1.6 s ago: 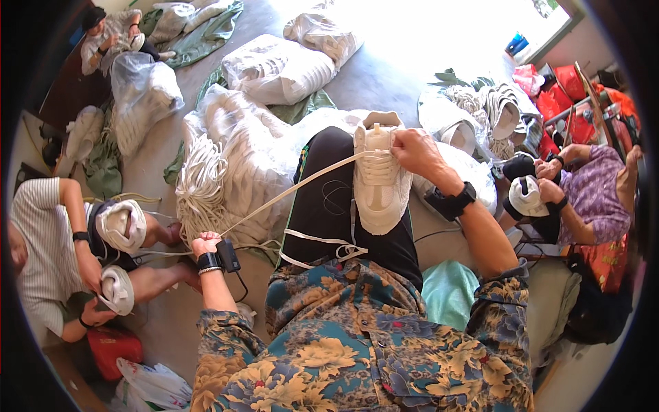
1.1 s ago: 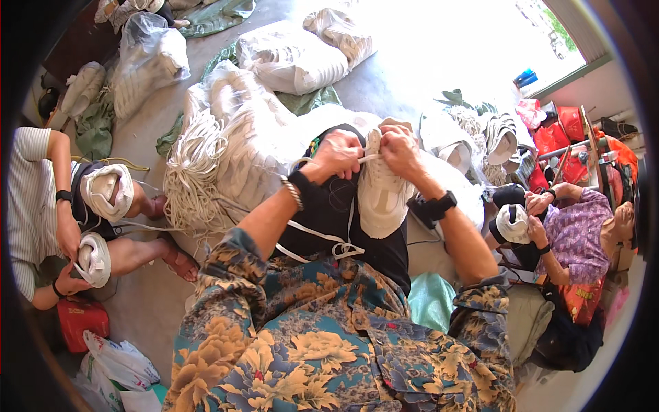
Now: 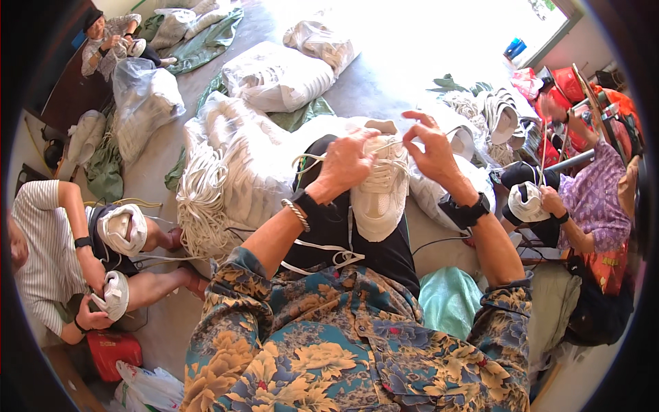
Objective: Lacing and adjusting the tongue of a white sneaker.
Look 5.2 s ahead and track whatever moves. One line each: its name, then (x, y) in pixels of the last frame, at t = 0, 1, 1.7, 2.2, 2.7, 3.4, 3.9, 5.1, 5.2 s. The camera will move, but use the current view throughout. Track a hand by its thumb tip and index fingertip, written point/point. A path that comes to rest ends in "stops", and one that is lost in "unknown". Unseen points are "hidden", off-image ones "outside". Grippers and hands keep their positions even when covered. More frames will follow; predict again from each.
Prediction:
flat white shoelace: (379, 152) (383, 159) (354, 153) (375, 155) (377, 156) (386, 150) (363, 157) (321, 161) (322, 162)
left hand: (367, 148)/(370, 133) (386, 156)/(388, 160) (291, 141)/(295, 142) (269, 137)/(275, 134) (312, 163)/(312, 161) (344, 162)/(339, 158) (244, 151)/(246, 148) (177, 182)/(175, 181) (171, 182)/(170, 181)
right hand: (410, 140)/(408, 136) (400, 162)/(397, 152) (347, 187)/(348, 186) (473, 114)/(462, 113) (461, 113)/(448, 112) (526, 102)/(518, 97) (422, 150)/(412, 156) (399, 158)/(396, 150) (407, 153)/(405, 153)

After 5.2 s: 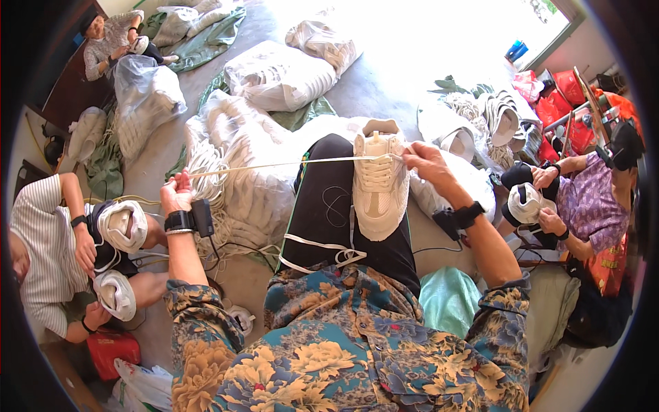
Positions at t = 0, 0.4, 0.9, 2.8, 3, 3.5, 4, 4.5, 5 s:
flat white shoelace: (324, 160) (383, 155) (408, 162) (382, 154) (383, 157) (354, 152) (384, 155) (367, 153) (371, 150)
left hand: (173, 178)/(172, 176) (243, 152)/(241, 148) (349, 151)/(350, 154) (359, 148)/(356, 146) (360, 151)/(357, 148) (414, 168)/(406, 164) (359, 142)/(357, 142) (314, 137)/(316, 139) (249, 146)/(251, 146)
right hand: (410, 153)/(407, 152) (546, 132)/(544, 139) (549, 176)/(547, 179) (399, 158)/(395, 148) (397, 157)/(395, 148) (394, 158)/(398, 150) (400, 152)/(398, 147) (387, 137)/(383, 141) (460, 114)/(454, 118)

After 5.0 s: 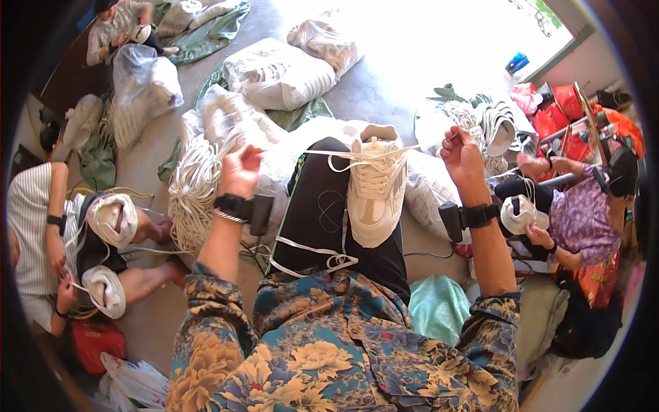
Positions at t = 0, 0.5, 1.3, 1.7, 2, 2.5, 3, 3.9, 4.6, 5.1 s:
flat white shoelace: (369, 157) (377, 154) (368, 160) (366, 163) (360, 160) (395, 162) (385, 164) (381, 160) (372, 157) (372, 159)
left hand: (245, 145)/(247, 146) (333, 132)/(336, 133) (347, 156)/(347, 165) (352, 150)/(353, 154) (345, 146)/(345, 132) (375, 151)/(380, 151) (383, 153)/(387, 153) (368, 145)/(367, 142) (341, 165)/(344, 156) (342, 159)/(346, 154)
right hand: (459, 126)/(454, 129) (489, 133)/(484, 133) (380, 144)/(376, 143) (366, 151)/(365, 151) (379, 144)/(379, 141) (440, 140)/(436, 132) (399, 157)/(400, 159) (401, 161)/(398, 156) (387, 157)/(393, 167) (405, 170)/(403, 181)

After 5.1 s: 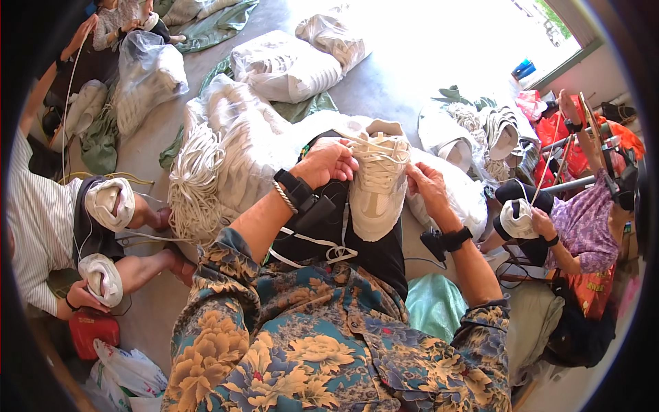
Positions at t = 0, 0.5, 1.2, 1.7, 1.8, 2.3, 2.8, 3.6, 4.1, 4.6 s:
white sneaker: (379, 183) (380, 184) (378, 183) (377, 183) (379, 183) (380, 183) (407, 191) (420, 197) (441, 170) (400, 156)
white sneaker: hidden hidden hidden hidden hidden hidden (465, 166) (448, 150) (477, 120) (434, 96)
flat white shoelace: (377, 153) (378, 153) (378, 155) (377, 154) (379, 153) (378, 154) (408, 175) (428, 174) (451, 156) (401, 133)
left hand: (348, 151)/(352, 147) (346, 145)/(351, 147) (354, 158)/(348, 166) (355, 143)/(352, 153) (363, 146)/(358, 152) (346, 147)/(349, 154) (375, 172)/(375, 174) (398, 192)/(390, 202) (414, 189)/(404, 174) (358, 176)/(357, 168)
right hand: (409, 166)/(407, 177) (399, 156)/(396, 164) (407, 165)/(402, 167) (416, 145)/(407, 156) (405, 149)/(401, 157) (410, 128)/(410, 126) (451, 166)/(456, 151) (455, 156)/(441, 151) (494, 134)/(466, 132) (465, 129)/(442, 119)

